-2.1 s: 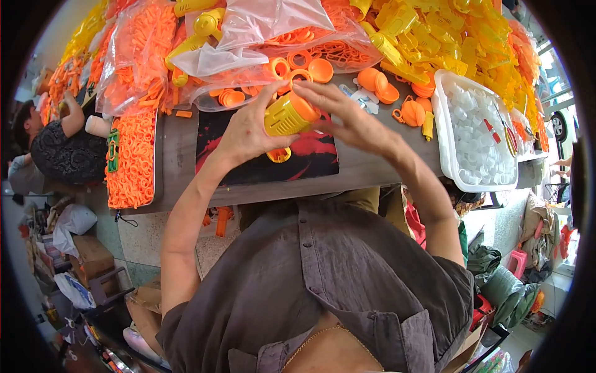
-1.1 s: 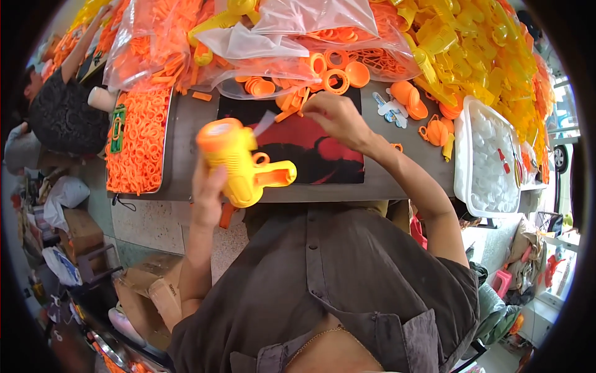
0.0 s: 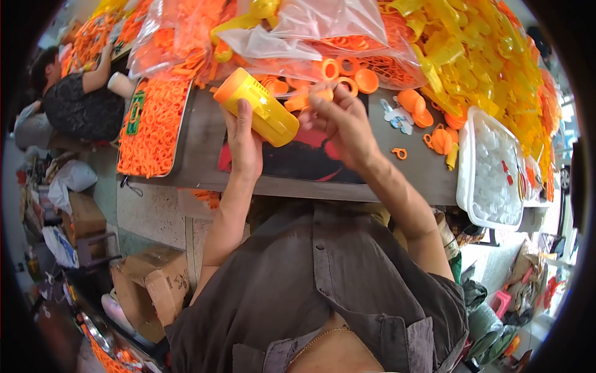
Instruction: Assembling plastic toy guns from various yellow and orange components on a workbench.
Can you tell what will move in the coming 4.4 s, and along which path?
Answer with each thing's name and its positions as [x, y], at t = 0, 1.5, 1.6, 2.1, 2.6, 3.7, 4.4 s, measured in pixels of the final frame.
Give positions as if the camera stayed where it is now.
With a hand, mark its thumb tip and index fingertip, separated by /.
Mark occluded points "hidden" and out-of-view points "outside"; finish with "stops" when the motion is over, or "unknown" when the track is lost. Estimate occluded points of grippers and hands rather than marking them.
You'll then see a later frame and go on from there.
yellow toy gun: [261, 110] [309, 136] [312, 136] [317, 141] [344, 168] [229, 161] [300, 141]
orange dome cap: [418, 104] [423, 107] [420, 105] [338, 124] [366, 166] [219, 147] [302, 117]
left hand: [240, 99]/[240, 85] [312, 158]/[300, 116] [314, 158]/[301, 117] [333, 155]/[323, 112] [343, 183]/[354, 147] [246, 167]/[211, 136] [310, 150]/[288, 99]
right hand: [314, 95]/[310, 93] [408, 112]/[420, 95] [407, 110]/[420, 93] [339, 144]/[341, 104] [355, 123]/[340, 120] [289, 80]/[292, 76] [344, 88]/[329, 94]

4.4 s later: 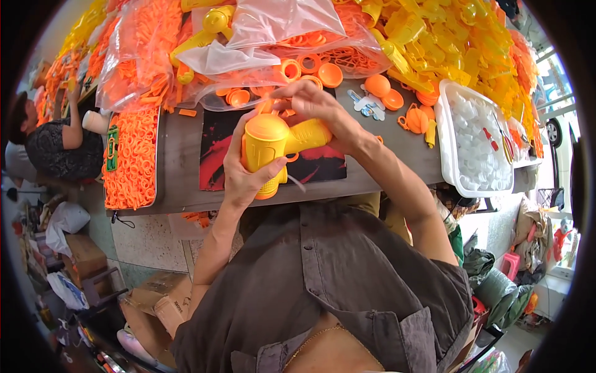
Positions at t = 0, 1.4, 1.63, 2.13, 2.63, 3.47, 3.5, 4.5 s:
yellow toy gun: [270, 149] [225, 186] [237, 169] [254, 139] [262, 143] [280, 134] [279, 133] [295, 148]
orange muzzle ring: hidden [199, 156] [211, 134] [251, 103] [264, 113] [271, 109] [269, 111] [314, 138]
thin orange ring: hidden hidden hidden [305, 106] [307, 125] hidden hidden hidden
left hand: [281, 156]/[252, 111] [211, 168]/[204, 146] [223, 146]/[213, 122] [268, 125]/[240, 95] [279, 140]/[254, 104] [290, 129]/[258, 94] [292, 131]/[258, 97] [308, 160]/[300, 112]
right hand: [304, 89]/[291, 97] [322, 49]/[322, 46] [320, 47]/[318, 38] [309, 115]/[302, 81] [313, 133]/[302, 107] [296, 117]/[299, 115] [295, 125]/[299, 120] [311, 146]/[308, 118]

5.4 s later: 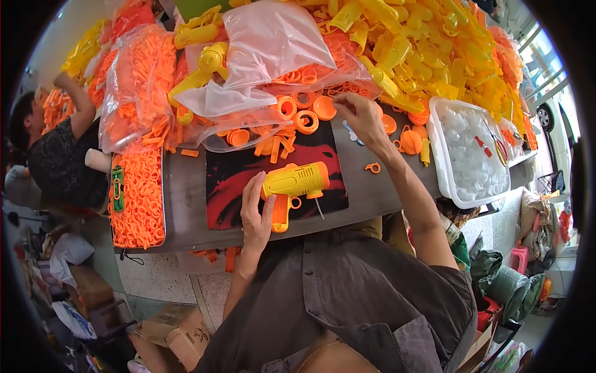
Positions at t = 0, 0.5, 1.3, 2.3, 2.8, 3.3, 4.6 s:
orange muzzle ring: [323, 174] [321, 174] [322, 174] hidden hidden [318, 162] hidden
orange oval trim piece: hidden hidden hidden [296, 171] [287, 173] [279, 176] hidden
left hand: [272, 195]/[262, 174] [270, 193]/[260, 173] [272, 193]/[260, 173] [285, 195]/[273, 168] [274, 182]/[272, 172] [268, 182]/[264, 172] [283, 174]/[275, 157]
right hand: [338, 106]/[337, 102] [333, 92]/[326, 90] [334, 96]/[336, 87] [288, 176]/[291, 170] [286, 176]/[288, 169] [362, 127]/[357, 116] [320, 159]/[326, 153]

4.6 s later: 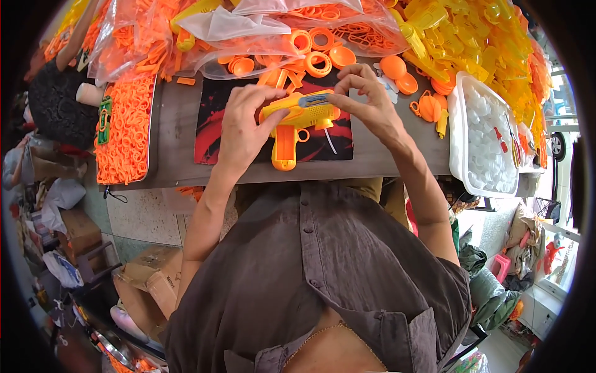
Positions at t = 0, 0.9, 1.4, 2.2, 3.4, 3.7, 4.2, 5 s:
yellow toy gun: [298, 115] [293, 114] [293, 115] [288, 121] [283, 123] [290, 119] stops
orange dome cap: hidden hidden hidden [297, 106] hidden hidden [310, 106] [309, 106]
blue label sticker: [315, 100] [290, 114] [286, 115] hidden hidden hidden hidden hidden
left hand: [287, 111]/[281, 91] [281, 124]/[278, 111] [282, 124]/[278, 111] [287, 143]/[273, 97] [282, 107]/[278, 97] [284, 116]/[278, 100] [284, 116]/[275, 99] [279, 120]/[269, 98]
right hand: [332, 101]/[339, 97] [314, 119]/[306, 103] [300, 109]/[300, 89] [337, 63]/[334, 59] [294, 105]/[295, 101] [307, 94]/[309, 89] [366, 75]/[372, 71] [364, 74]/[368, 69]

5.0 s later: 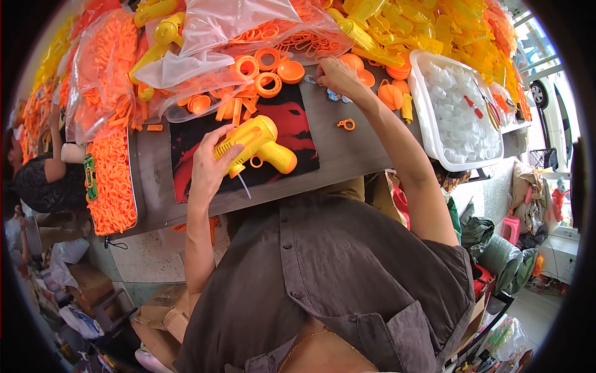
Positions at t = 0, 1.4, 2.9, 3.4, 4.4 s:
blue label sticker: [312, 80] [322, 81] [260, 120] [283, 116] [254, 136]
left hand: [242, 146]/[230, 128] [246, 144]/[233, 126] [254, 131]/[249, 108] [249, 147]/[241, 136] [249, 149]/[241, 139]
right hand: [319, 80]/[322, 74] [334, 86]/[334, 84] [272, 112]/[280, 106] [291, 110]/[299, 112] [258, 125]/[256, 117]

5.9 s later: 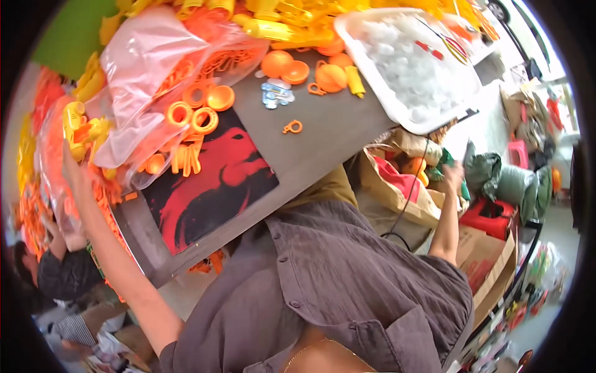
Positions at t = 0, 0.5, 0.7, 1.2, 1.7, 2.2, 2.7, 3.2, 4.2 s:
yellow toy gun: [78, 126] [145, 201] [159, 223] [168, 202] [190, 180] [198, 170] [197, 171] [226, 196] [184, 260]
orange muzzle ring: [204, 120] [204, 120] [203, 128] [223, 137] [194, 153] [204, 143] [207, 145] [246, 181] [155, 236]
left hand: [63, 148]/[68, 144] [118, 218]/[136, 179] [145, 234]/[146, 205] [184, 204]/[151, 180] [214, 186]/[179, 150] [219, 180]/[190, 141] [222, 178]/[191, 142] [241, 206]/[220, 162] [155, 265]/[171, 228]
right hand: [444, 163]/[449, 155] [230, 122]/[222, 113] [223, 127]/[211, 129] [222, 154]/[215, 124] [211, 171]/[170, 143] [206, 153]/[188, 134] [223, 164]/[185, 136] [209, 165]/[203, 167] [199, 145]/[190, 146]

